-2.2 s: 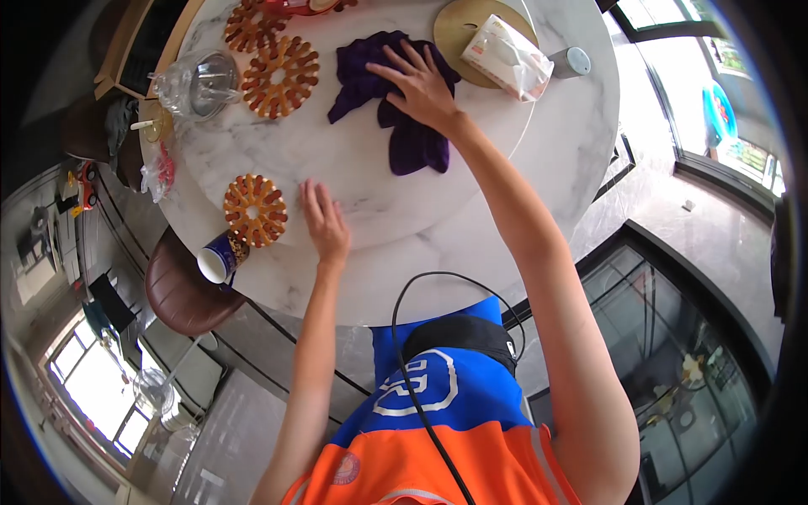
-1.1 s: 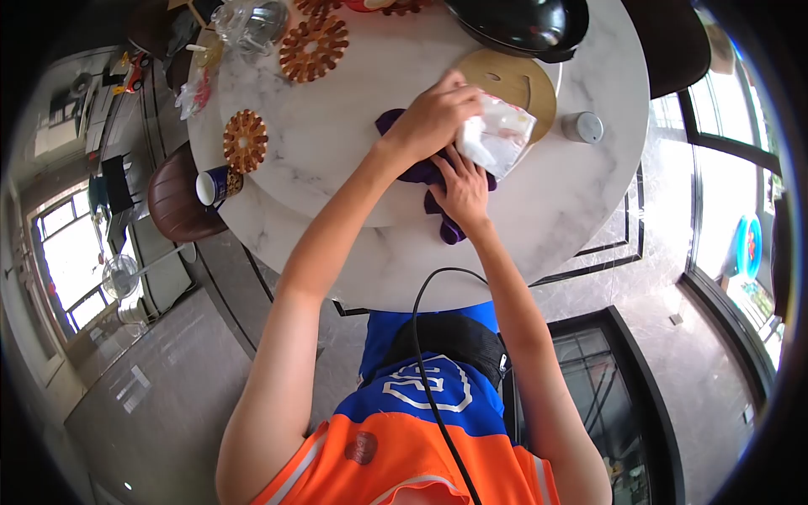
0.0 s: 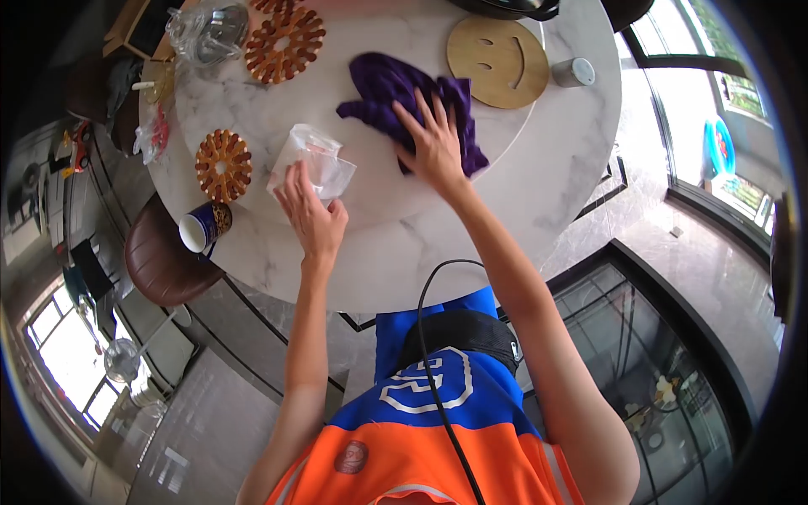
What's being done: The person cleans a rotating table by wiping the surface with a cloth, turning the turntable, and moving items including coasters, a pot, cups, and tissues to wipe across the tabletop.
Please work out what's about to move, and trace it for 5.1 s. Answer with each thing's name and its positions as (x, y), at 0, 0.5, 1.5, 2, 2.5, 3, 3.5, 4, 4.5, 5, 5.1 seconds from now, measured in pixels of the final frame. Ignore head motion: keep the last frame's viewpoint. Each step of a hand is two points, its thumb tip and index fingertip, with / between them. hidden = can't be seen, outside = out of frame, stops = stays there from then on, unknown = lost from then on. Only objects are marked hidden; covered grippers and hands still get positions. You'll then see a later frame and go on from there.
purple cloth: (414, 107) (425, 125) (420, 131) (464, 148) (498, 63) (484, 67) (508, 81) (481, 89) (487, 127) (514, 156) (544, 161)
white tissue pack: (311, 164) (289, 179) stops
round wooden smiley-face mat: (497, 61) (514, 63) (517, 76) (525, 61) (393, 121) (370, 143) stops
left hand: (328, 195)/(310, 156) (509, 78)/(457, 27) (549, 115)/(550, 80) (500, 70)/(489, 58) (353, 107)/(344, 99) (507, 146)/(494, 111) (487, 157)/(459, 121) (488, 165)/(458, 124) (464, 176)/(441, 134) (463, 169)/(445, 129) (481, 159)/(477, 123)
right hand: (394, 143)/(393, 102) (413, 168)/(414, 129) (412, 185)/(405, 137) (443, 157)/(442, 116) (481, 69)/(475, 32) (456, 66)/(437, 45) (492, 87)/(495, 57) (451, 106)/(440, 73) (464, 152)/(464, 120) (510, 179)/(519, 158) (539, 176)/(548, 153)

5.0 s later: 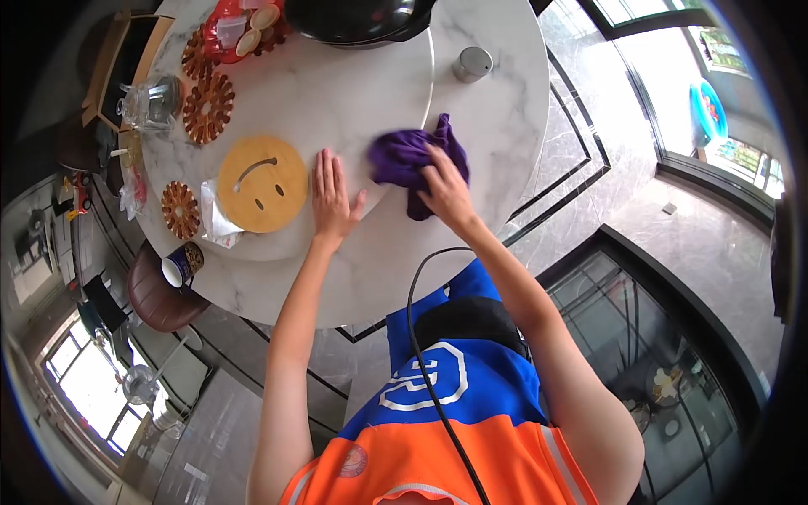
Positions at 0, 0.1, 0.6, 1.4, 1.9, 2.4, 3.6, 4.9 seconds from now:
purple cloth: (419, 164) (456, 163) (491, 25) (472, 5) (480, 155) (356, 163) (292, 112) (261, 136)
round wooden smiley-face mat: (263, 184) (263, 184) (263, 184) (263, 184) (263, 184) (261, 190) (328, 199) (328, 199)
small metal canister: (472, 64) (472, 64) (478, 57) (473, 96) (405, 88) (397, 83) stops
round wooden lattice trivet: (208, 107) (208, 107) (208, 107) (208, 107) (208, 107) (208, 107) (228, 112) (317, 197)
left hand: (365, 187)/(338, 153) (376, 176)/(361, 143) (479, 83)/(467, 53) (480, 117)/(455, 89) (419, 103)/(406, 61) (292, 166)/(260, 157) (259, 115)/(225, 91) (312, 214)/(289, 197)
right hand: (420, 188)/(422, 166) (454, 179)/(458, 154) (470, 29)/(464, 5) (454, 17)/outside (483, 182)/(467, 154) (362, 153)/(352, 120) (287, 136)/(273, 110) (258, 174)/(234, 170)

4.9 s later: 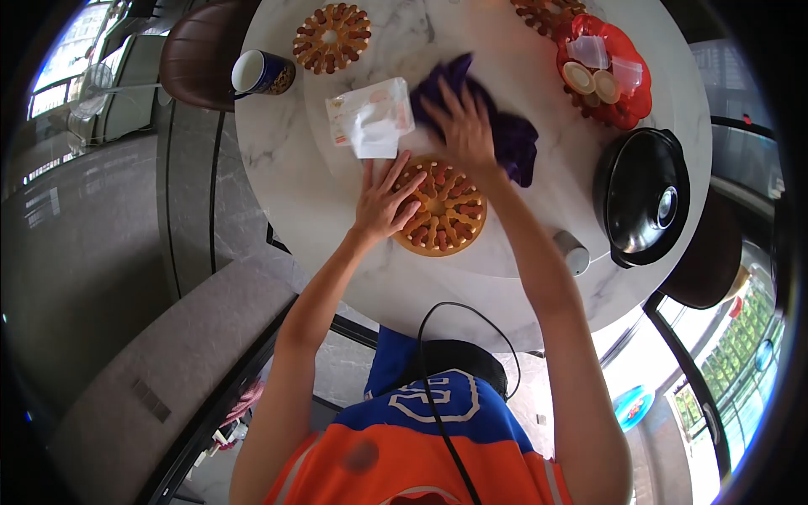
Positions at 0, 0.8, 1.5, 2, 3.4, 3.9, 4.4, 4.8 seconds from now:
purple cloth: (477, 120) (486, 70) (509, 93) (511, 92) (517, 112) (530, 109) (427, 87) (369, 71)
white tissue pack: (370, 116) (370, 116) (370, 116) (370, 116) (395, 117) (469, 256) stops
round wooden lattice trivet: (332, 38) (332, 38) (332, 38) (348, 35) (474, 225) stops
left hand: (418, 205)/(425, 176) (417, 208)/(423, 179) (394, 205)/(399, 180) (368, 66)/(357, 24) (381, 155)/(352, 95) (413, 219)/(424, 179) (318, 56)/(321, 75) (321, 60)/(328, 75)
right hand: (433, 128)/(427, 98) (456, 56)/(463, 30) (490, 75)/(502, 53) (492, 72)/(503, 52) (499, 100)/(505, 69) (501, 100)/(511, 69) (392, 95)/(401, 72) (343, 73)/(349, 47)

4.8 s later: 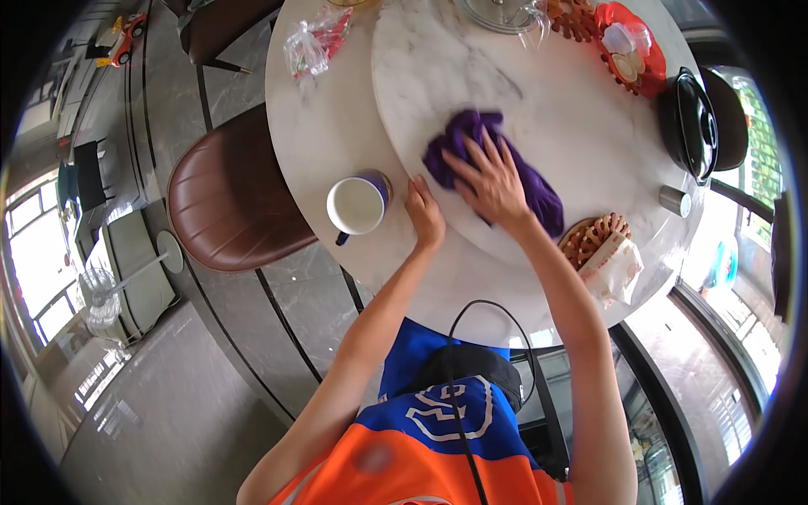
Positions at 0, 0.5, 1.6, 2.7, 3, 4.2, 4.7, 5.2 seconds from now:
purple cloth: (490, 170) (462, 125) (531, 173) (500, 148) (511, 145) (499, 35) (454, 69) (458, 65)
clear glass pitcher: (502, 11) (502, 11) (502, 11) (560, 61) (617, 120) (641, 129) stops
left hand: (421, 178)/(429, 185) (424, 178)/(429, 172) (431, 187)/(423, 187) (583, 94)/(575, 128) (628, 154)/(611, 182) (515, 55)/(519, 36) (396, 32)/(392, 8) (416, 31)/(425, 2)
right hand: (460, 183)/(450, 153) (427, 154)/(424, 127) (503, 168)/(505, 139) (476, 147)/(480, 115) (489, 151)/(492, 121) (466, 20)/outside (423, 57)/(433, 27) (414, 67)/(427, 45)

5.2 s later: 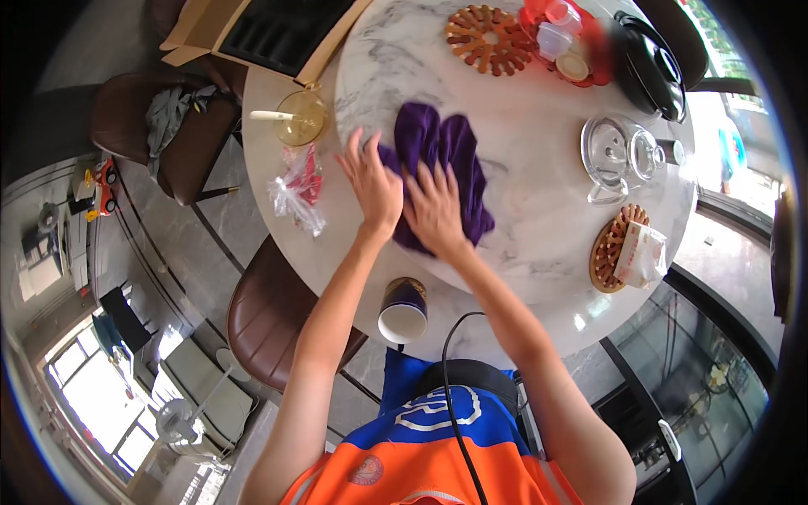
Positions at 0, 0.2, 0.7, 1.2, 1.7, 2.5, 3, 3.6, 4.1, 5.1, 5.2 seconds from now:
purple cloth: (439, 174) (449, 202) (414, 114) (401, 153) (450, 71) (389, 113) (418, 121) (457, 167) (523, 253) (551, 259) (543, 264)
round wooden lattice trivet: (626, 237) (626, 237) (626, 237) (626, 237) (626, 237) (626, 237) (626, 237) (626, 237) (626, 237) (639, 218) (635, 226)
round wooden lattice trivet: (490, 39) (485, 37) (523, 134) (537, 153) (547, 159) (547, 159) (547, 159) (547, 159) (555, 164) (401, 137) (401, 137)
left hand: (388, 158)/(383, 126) (494, 69)/(495, 37) (527, 174)/(536, 139) (535, 188)/(544, 157) (388, 136)/(363, 111) (414, 185)/(382, 163) (419, 200)/(390, 179) (425, 204)/(401, 185) (587, 203)/(596, 182) (623, 231)/(616, 201) (618, 235)/(611, 209)
right hand: (403, 194)/(404, 167) (404, 212)/(404, 185) (379, 98)/(380, 73) (382, 157)/(380, 127) (423, 74)/(429, 50) (345, 152)/(350, 115) (397, 152)/(397, 116) (427, 177)/(426, 141) (507, 280)/(507, 250) (537, 284)/(553, 257) (529, 289)/(545, 262)

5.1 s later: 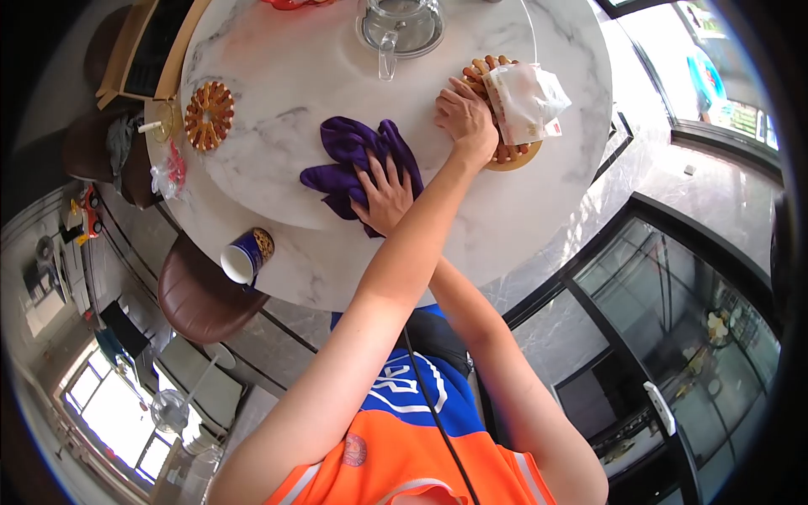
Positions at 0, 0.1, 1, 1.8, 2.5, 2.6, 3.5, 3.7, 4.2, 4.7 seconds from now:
purple cloth: (364, 170) (353, 177) (369, 191) (332, 120) (360, 134) (364, 161) (492, 45) (472, 34) (455, 69) (425, 57)
white tissue pack: (526, 102) (526, 102) (319, 140) (235, 167) stops
round wooden lattice trivet: (497, 97) (491, 114) (290, 139) (242, 152) stops
clear glass pitcher: (399, 23) (399, 23) (399, 23) (399, 23) (399, 23) (399, 23) (353, 140) (339, 161) stops
left hand: (478, 119)/(448, 86) (469, 125)/(446, 97) (285, 158)/(287, 134) (311, 184)/(291, 153) (362, 98)/(346, 84) (403, 65)/(387, 67) (335, 189)/(351, 205) (340, 210)/(341, 216) (430, 114)/(404, 104) (426, 110)/(401, 100)
right hand: (357, 203)/(361, 167) (347, 210)/(350, 174) (349, 204)/(354, 172) (306, 133)/(304, 103) (345, 150)/(346, 128) (379, 147)/(378, 126) (483, 63)/(464, 34) (444, 29)/(425, 6) (452, 99)/(426, 84) (417, 83)/(395, 62)

